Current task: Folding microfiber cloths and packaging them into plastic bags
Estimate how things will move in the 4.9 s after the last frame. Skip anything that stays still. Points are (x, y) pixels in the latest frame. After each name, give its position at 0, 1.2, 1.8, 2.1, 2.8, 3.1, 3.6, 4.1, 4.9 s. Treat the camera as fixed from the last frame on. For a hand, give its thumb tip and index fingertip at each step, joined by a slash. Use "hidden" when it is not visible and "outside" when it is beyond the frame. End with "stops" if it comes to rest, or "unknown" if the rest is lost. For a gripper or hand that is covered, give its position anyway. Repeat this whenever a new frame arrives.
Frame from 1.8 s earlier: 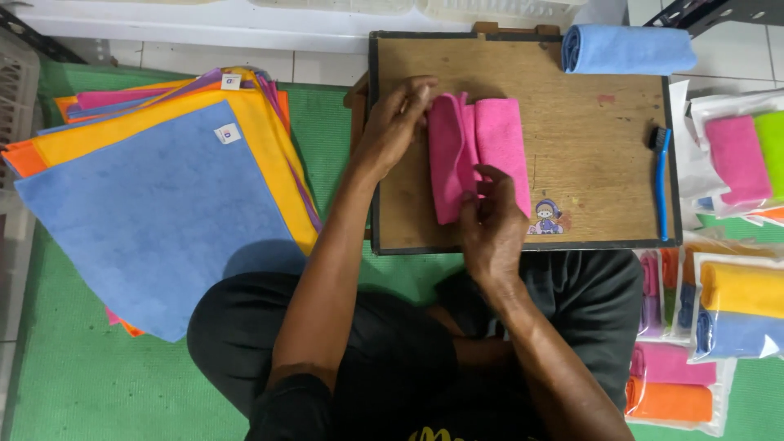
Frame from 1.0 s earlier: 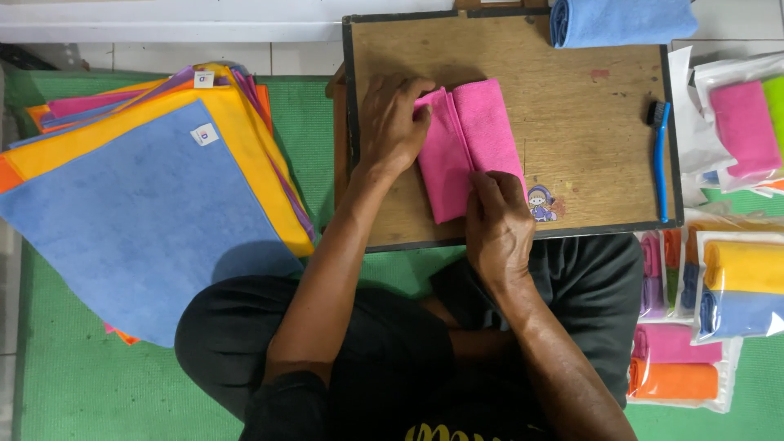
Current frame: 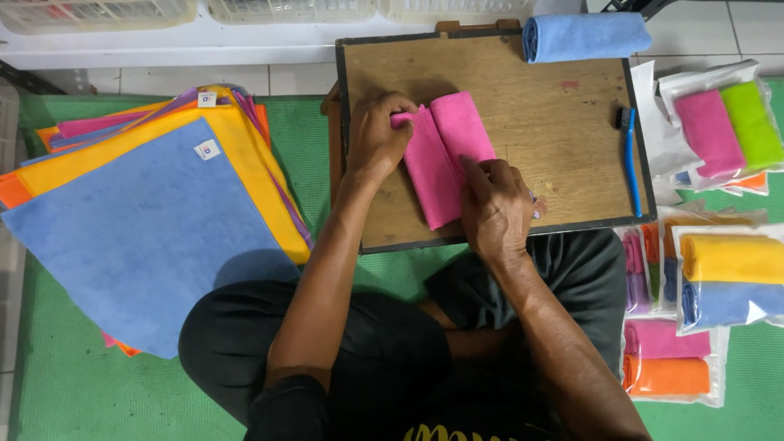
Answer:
pink microfiber cloth: (446, 157) (447, 153) (459, 153) (460, 153) (450, 182) (456, 183) (467, 178) (575, 76) (583, 67)
left hand: (409, 126)/(414, 113) (407, 157)/(423, 127) (445, 116)/(423, 117) (441, 117)/(447, 89) (438, 178)/(451, 148) (449, 175)/(454, 143) (463, 184)/(452, 150) (545, 75)/(541, 45) (554, 118)/(569, 78)
right hand: (468, 180)/(462, 164) (467, 205)/(467, 188) (501, 171)/(505, 165) (495, 176)/(501, 152) (475, 204)/(478, 196) (478, 230)/(500, 186) (503, 191)/(517, 173) (644, 75)/(657, 63) (622, 144)/(631, 141)

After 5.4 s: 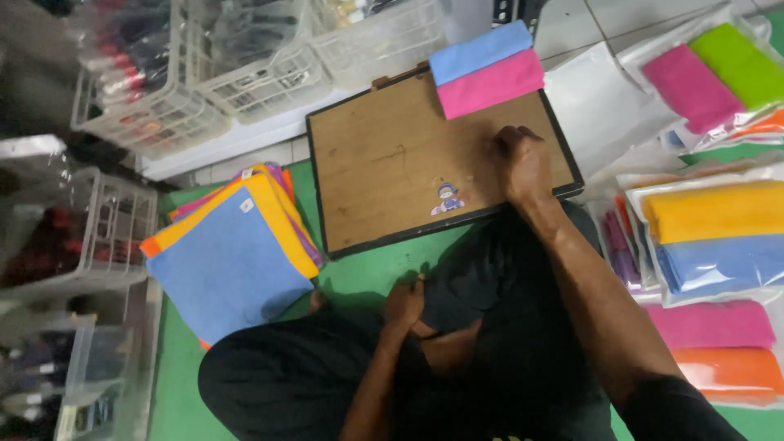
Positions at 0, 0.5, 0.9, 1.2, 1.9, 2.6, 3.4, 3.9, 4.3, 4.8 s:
blue brush with black bristles: hidden (490, 241) (513, 228) (471, 209) (397, 171) (388, 129) (367, 141) stops
white and clear plastic bag: hidden hidden hidden hidden hidden (611, 115) (644, 72) (419, 168) (322, 180) (355, 170)
left hand: (423, 275)/(418, 298) (428, 263)/(422, 281) (425, 249)/(423, 265) (418, 299)/(415, 300) (396, 229)/(402, 213) (402, 146)/(413, 135) (454, 178)/(464, 164) (378, 215)/(384, 220) (297, 216)/(269, 183) (354, 212)/(357, 207)
right hand: (490, 146)/(495, 144) (465, 155)/(462, 159) (526, 121)/(515, 121) (520, 114)/(514, 115) (527, 96)/(525, 87) (632, 140)/(656, 140) (630, 103)/(652, 74) (380, 218)/(385, 219) (347, 173)/(346, 170) (371, 200)/(365, 194)

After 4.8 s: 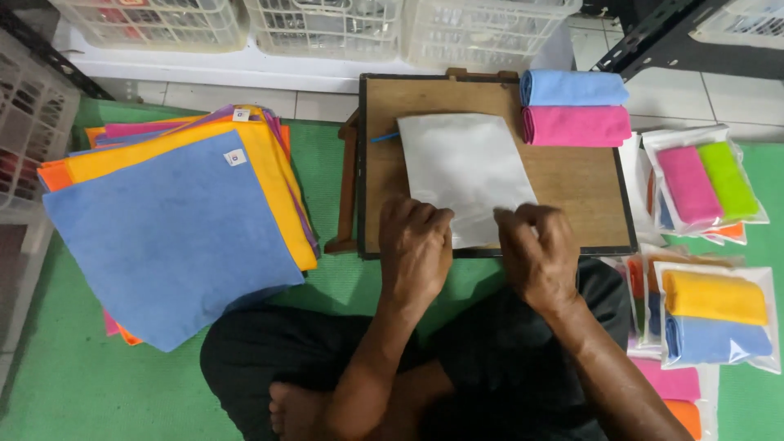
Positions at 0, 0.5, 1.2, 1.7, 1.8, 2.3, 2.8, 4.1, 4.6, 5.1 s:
pink microfiber cloth: (576, 126) (576, 126) (576, 126) (576, 126) (576, 126) (575, 130) (565, 138) (522, 277) (515, 281) (503, 273)
white and clear plastic bag: (466, 175) (493, 175) (490, 199) (476, 200) (471, 200) (464, 188) (462, 182) (451, 170) (463, 169) (482, 153)
left hand: (442, 222)/(452, 218) (469, 237)/(475, 236) (469, 256)/(493, 230) (462, 256)/(481, 237) (460, 254)/(479, 234) (467, 256)/(471, 238) (470, 252)/(466, 241) (492, 240)/(487, 217) (491, 238)/(484, 215) (480, 232)/(480, 206)
right hand: (496, 219)/(492, 210) (485, 239)/(478, 240) (493, 227)/(492, 201) (444, 213)/(450, 169) (449, 221)/(439, 179) (604, 136)/(586, 120) (578, 138)/(582, 115) (517, 272)/(511, 259) (515, 271)/(507, 256) (495, 263)/(497, 262)

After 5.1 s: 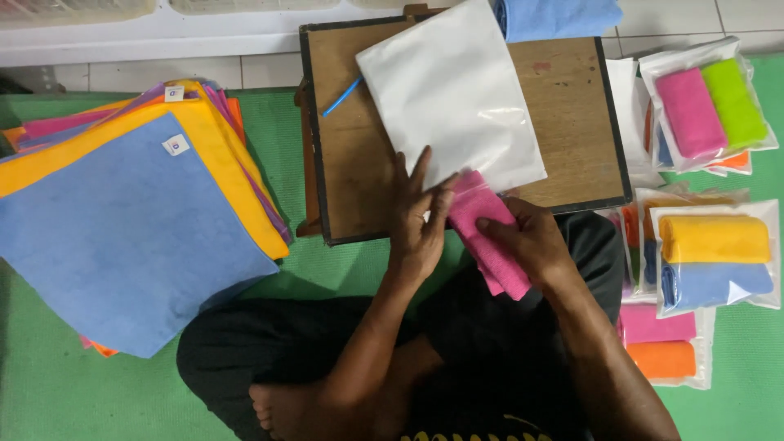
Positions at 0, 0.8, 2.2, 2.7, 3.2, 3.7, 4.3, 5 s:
pink microfiber cloth: (489, 234) (485, 230) (465, 192) (439, 185) (432, 179) (415, 175) (425, 156) (407, 140)
white and clear plastic bag: (453, 104) (464, 128) (444, 133) (447, 153) (456, 166) (437, 164) (454, 161) (441, 146)
left hand: (457, 197)/(455, 167) (462, 198)/(431, 163) (473, 208)/(440, 180) (454, 198)/(433, 188) (472, 201)/(447, 188) (453, 197)/(430, 186) (469, 210)/(442, 194) (494, 231)/(471, 180)
right hand: (475, 229)/(478, 227) (484, 221)/(483, 199) (492, 225)/(501, 214) (473, 219)/(479, 209) (484, 221)/(483, 209) (499, 256)/(489, 209) (493, 274)/(464, 217) (557, 12)/outside

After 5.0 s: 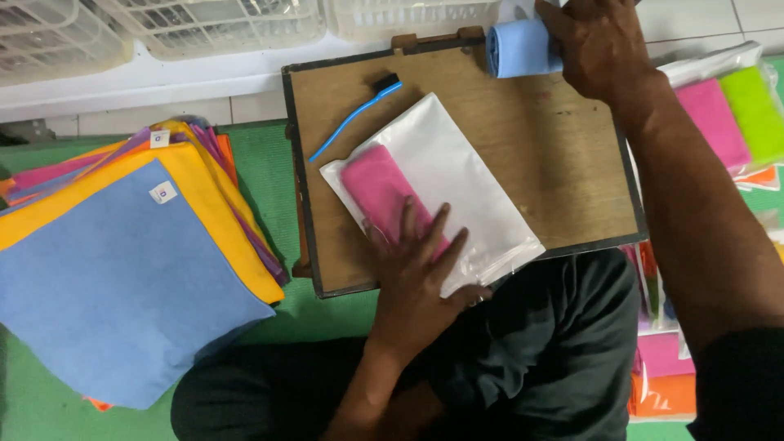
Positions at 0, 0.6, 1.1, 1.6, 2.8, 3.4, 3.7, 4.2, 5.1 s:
pink microfiber cloth: (390, 201) (394, 200) (391, 210) (387, 208) (384, 216) (386, 228) (406, 247) (462, 226) (521, 190)
folded blue microfiber cloth: (545, 47) (568, 318) (525, 284) (502, 265) (446, 208) (422, 190) (424, 196) (440, 176) (517, 134)
white and clear plastic bag: (431, 196) (434, 197) (429, 201) (422, 198) (419, 207) (412, 206) (428, 214) (460, 186) (537, 154)
left hand: (491, 291)/(465, 231) (485, 290)/(477, 241) (484, 293)/(483, 249) (487, 287)/(485, 241) (492, 285)/(495, 254) (507, 293)/(502, 254) (451, 228)/(435, 178) (445, 197)/(399, 165) (474, 151)/(472, 117)
right hand: (559, 35)/(545, 12) (586, 320)/(572, 297) (521, 282)/(534, 278) (511, 313)/(543, 287) (494, 276)/(505, 241) (506, 236)/(505, 202) (504, 210)/(503, 172) (517, 167)/(525, 126) (600, 157)/(594, 137)

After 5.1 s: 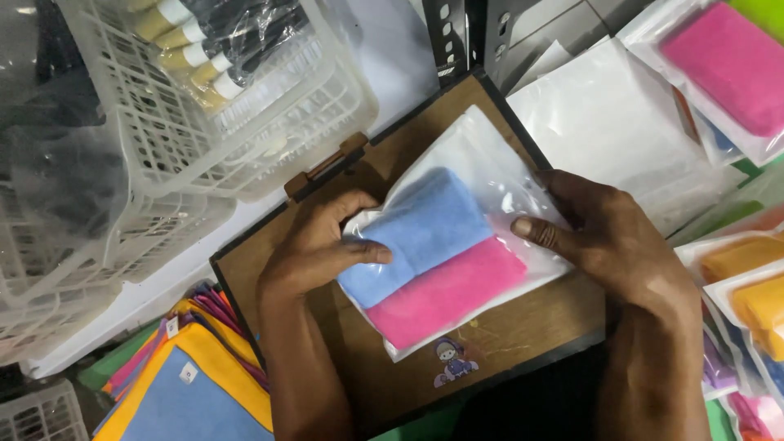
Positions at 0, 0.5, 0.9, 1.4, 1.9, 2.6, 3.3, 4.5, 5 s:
pink microfiber cloth: (446, 292) (462, 286) (423, 333) (413, 332) (424, 337) (435, 347) (427, 343) (401, 307) (400, 307)
folded blue microfiber cloth: (414, 236) (434, 231) (390, 291) (382, 286) (398, 292) (414, 307) (400, 299) (345, 279) (342, 281)
white and clear plastic bag: (456, 239) (464, 231) (407, 285) (399, 282) (411, 290) (423, 304) (412, 297) (384, 258) (381, 258)
left hand: (382, 265)/(381, 214) (366, 222)/(368, 214) (419, 230)/(399, 177) (395, 213)/(397, 210) (423, 219)/(421, 213) (452, 231)/(444, 227) (428, 220)/(421, 213) (320, 185)/(320, 187) (310, 185)/(310, 184)
right hand: (523, 231)/(530, 184) (552, 187)/(554, 182) (463, 253)/(482, 267) (475, 245)/(473, 234) (466, 241)/(469, 225) (464, 244)/(470, 237) (461, 246)/(467, 244) (487, 247)/(489, 236) (491, 240)/(493, 235)

